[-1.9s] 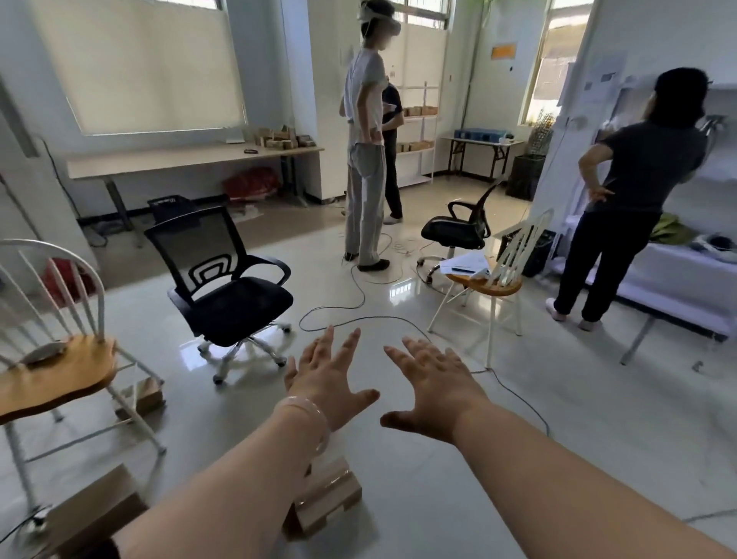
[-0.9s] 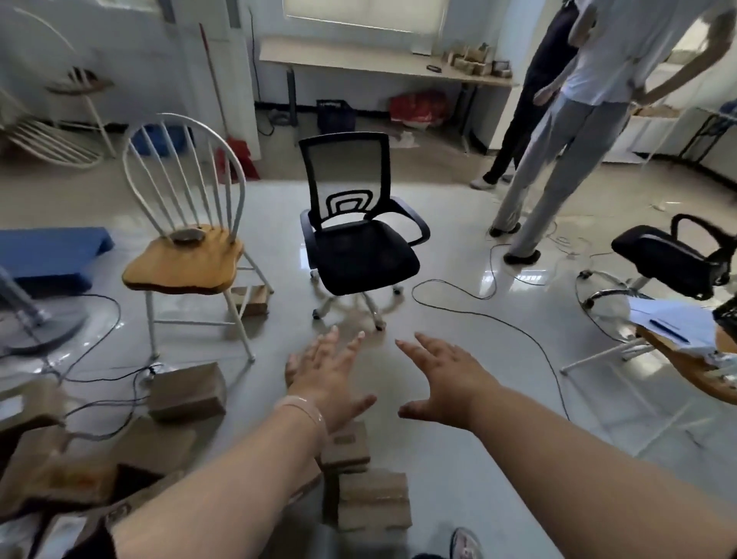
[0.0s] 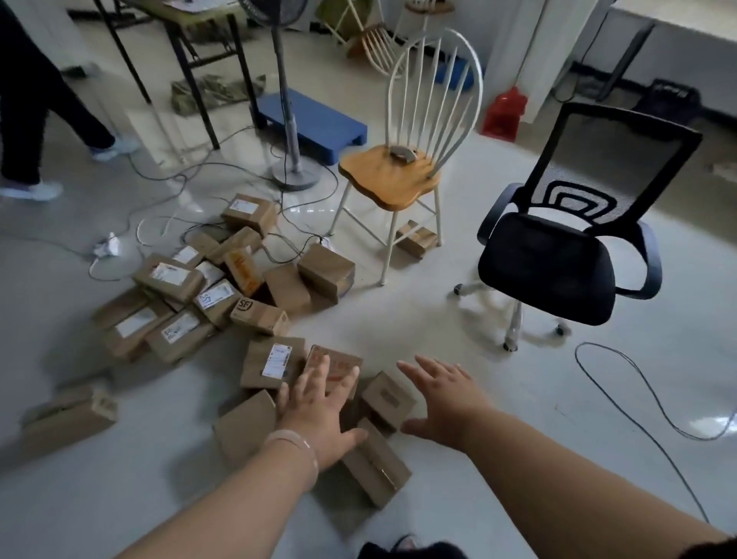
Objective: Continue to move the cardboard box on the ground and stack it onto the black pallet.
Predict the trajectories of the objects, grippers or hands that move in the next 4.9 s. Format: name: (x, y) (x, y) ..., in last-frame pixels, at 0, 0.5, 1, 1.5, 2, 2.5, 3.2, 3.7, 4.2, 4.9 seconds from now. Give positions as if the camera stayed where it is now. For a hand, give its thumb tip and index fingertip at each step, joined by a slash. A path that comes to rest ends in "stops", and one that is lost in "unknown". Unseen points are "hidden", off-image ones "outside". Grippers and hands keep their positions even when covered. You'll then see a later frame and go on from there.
plain cardboard box with taped center seam: (375, 463) (375, 463) (375, 463) (375, 463) (354, 461) (269, 491) outside outside hidden hidden
left hand: (364, 422)/(354, 361) (375, 457)/(338, 414) (381, 484)/(351, 457) (377, 477)/(354, 456) (365, 483)/(335, 458) (287, 534)/(218, 509) unknown
right hand: (398, 421)/(396, 353) (430, 431)/(413, 380) (422, 465)/(407, 425) (386, 470)/(373, 437) (368, 480)/(355, 439) (291, 529)/(262, 459) unknown

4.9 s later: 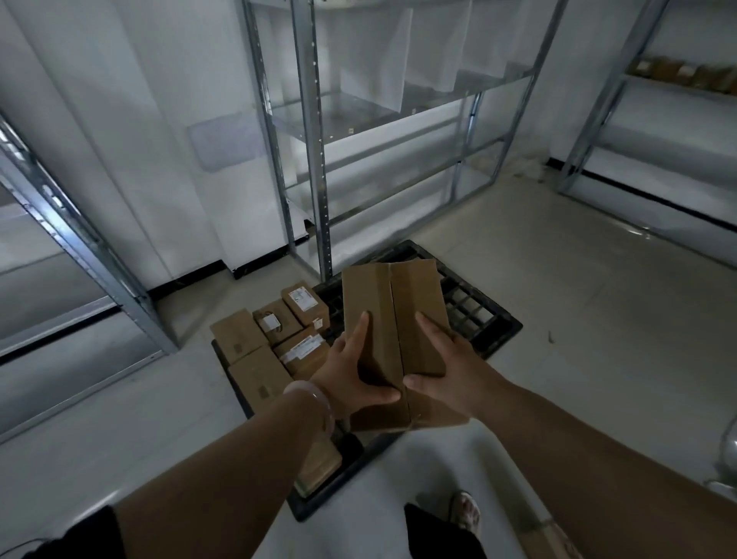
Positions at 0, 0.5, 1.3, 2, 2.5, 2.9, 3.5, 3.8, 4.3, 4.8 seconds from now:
plain cardboard box with taped center seam: (400, 343) (433, 270) (385, 284) (363, 329) (352, 342) (350, 341) (346, 339) stops
left hand: (395, 395)/(361, 309) (441, 308)/(402, 260) (398, 310)/(363, 284) (375, 347)/(348, 332) (358, 361)/(340, 345) (355, 359)/(339, 349) (361, 365)/(347, 358) (361, 362)/(347, 354) (359, 353)/(342, 346) (361, 307)/(332, 286)
right hand: (402, 379)/(417, 309) (442, 292)/(434, 248) (396, 299)/(385, 273) (372, 338)/(364, 319) (360, 353)/(355, 330) (357, 352)/(353, 329) (372, 361)/(357, 345) (371, 360)/(356, 344) (367, 356)/(351, 337) (380, 317)/(350, 296)

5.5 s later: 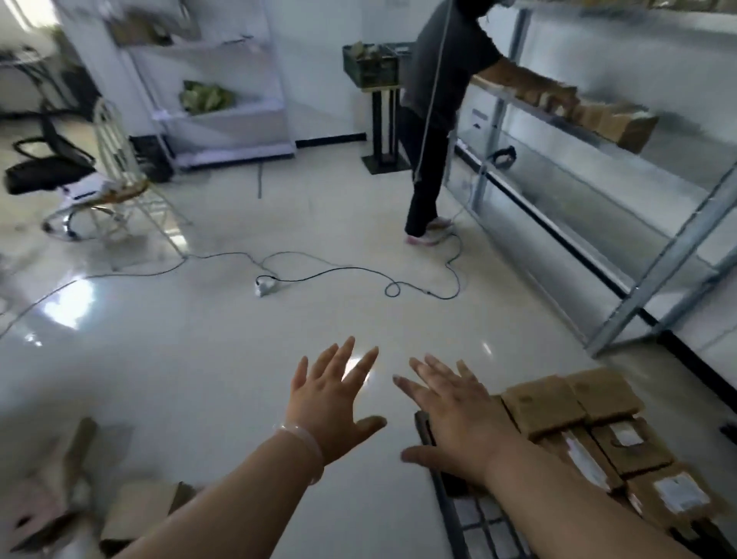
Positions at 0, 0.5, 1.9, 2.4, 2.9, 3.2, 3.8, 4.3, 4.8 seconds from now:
left hand: (387, 410)/(372, 338) (145, 447)/(96, 389) outside outside outside outside outside outside (6, 456)/outside
right hand: (396, 447)/(393, 367) (153, 463)/(130, 388) outside outside outside outside outside outside outside

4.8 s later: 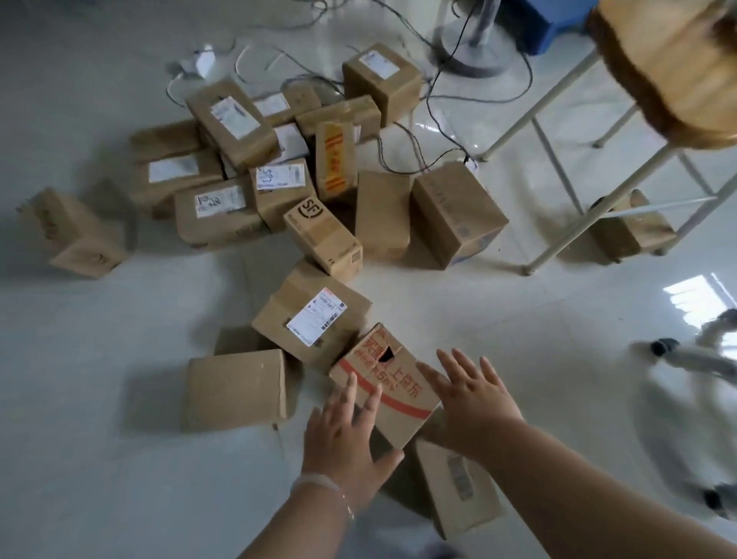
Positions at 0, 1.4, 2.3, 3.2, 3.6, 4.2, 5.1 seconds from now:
cardboard box with red stripe and lettering: (386, 383) (396, 365) (399, 350) hidden hidden hidden hidden
left hand: (400, 443)/(374, 376) (398, 401)/(384, 354) (401, 394)/(383, 335) unknown
right hand: (411, 423)/(415, 351) (407, 390)/(419, 339) (406, 382)/(419, 333) unknown

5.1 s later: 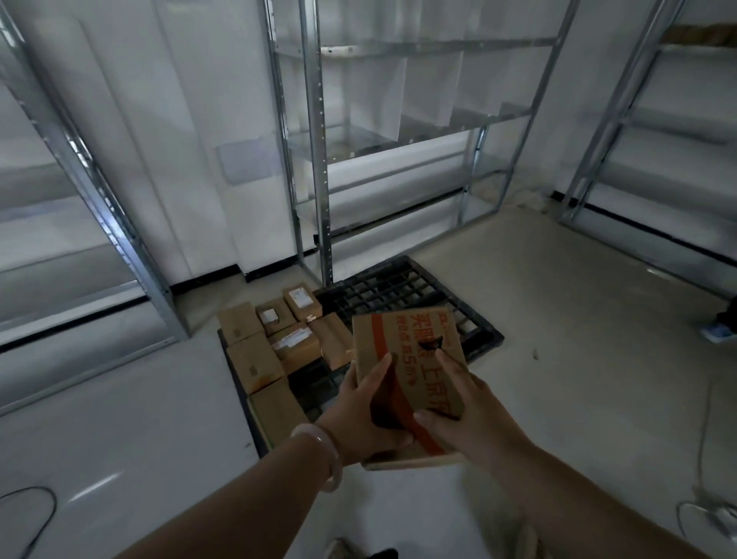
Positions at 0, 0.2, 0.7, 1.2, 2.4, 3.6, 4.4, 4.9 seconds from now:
cardboard box with red stripe and lettering: (411, 385) (402, 330) (379, 292) (338, 321) (317, 386) (307, 388) stops
left hand: (408, 437)/(385, 348) (397, 355)/(377, 287) (376, 292)/(359, 248) (344, 310)/(317, 284) (317, 380)/(298, 361) (390, 344)/(396, 310) (566, 546)/(587, 494) (554, 526)/(565, 482)
right hand: (414, 413)/(438, 345) (402, 334)/(422, 284) (380, 276)/(389, 242) (340, 295)/(339, 264) (320, 374)/(316, 351) (383, 351)/(404, 324) outside/(618, 552) (555, 538)/(592, 522)

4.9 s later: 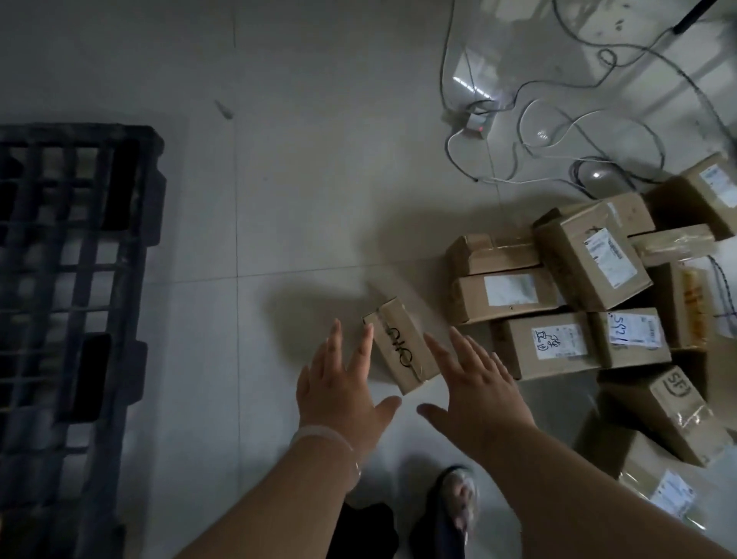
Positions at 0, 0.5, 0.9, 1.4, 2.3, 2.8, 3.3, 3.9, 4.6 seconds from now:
small cardboard box with black round logo: (401, 345) (401, 345) (392, 331) (336, 231) outside outside outside outside outside
left hand: (401, 387)/(367, 316) (409, 368)/(389, 330) (411, 360)/(390, 320) (396, 290)/(318, 225) unknown
right hand: (413, 400)/(431, 322) (412, 365)/(412, 323) (405, 353)/(407, 311) (367, 260)/(372, 210) outside outside outside outside outside

